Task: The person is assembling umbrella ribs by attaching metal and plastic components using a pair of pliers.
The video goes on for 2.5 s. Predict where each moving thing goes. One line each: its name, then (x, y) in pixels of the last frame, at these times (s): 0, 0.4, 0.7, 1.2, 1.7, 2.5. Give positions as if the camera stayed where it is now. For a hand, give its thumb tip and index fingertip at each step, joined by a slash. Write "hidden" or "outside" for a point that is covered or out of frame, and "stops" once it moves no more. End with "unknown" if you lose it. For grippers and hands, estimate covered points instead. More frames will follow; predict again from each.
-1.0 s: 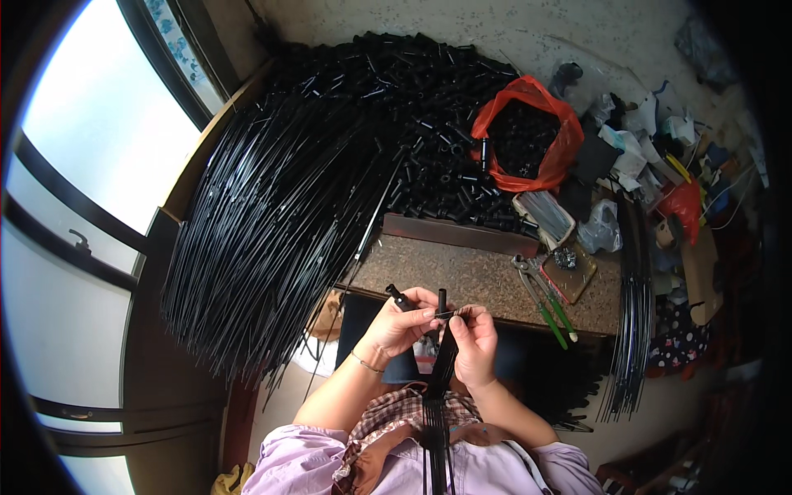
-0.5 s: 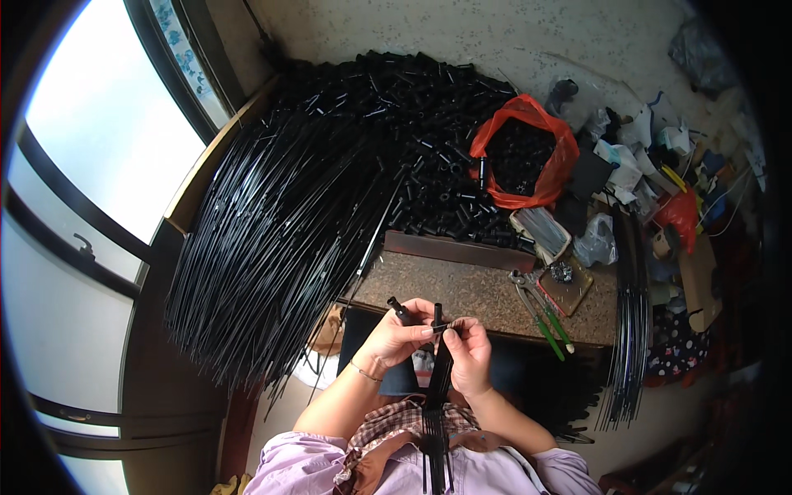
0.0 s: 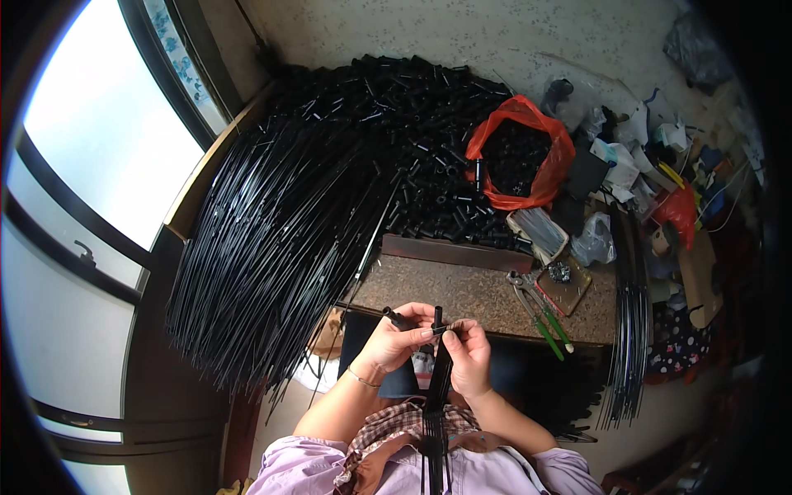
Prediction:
black plastic tube: (397, 318) (413, 333) (420, 338) (405, 327) (408, 327) (439, 303)
left hand: (428, 331)/(432, 310) (441, 342)/(434, 320) (439, 335)/(435, 321) (428, 341)/(425, 332) (425, 349)/(431, 336) (442, 321)/(445, 302)
right hand: (447, 334)/(452, 327) (448, 334)/(452, 327) (449, 332)/(449, 330) (445, 345)/(427, 345) (444, 354)/(430, 353) (440, 345)/(437, 345)

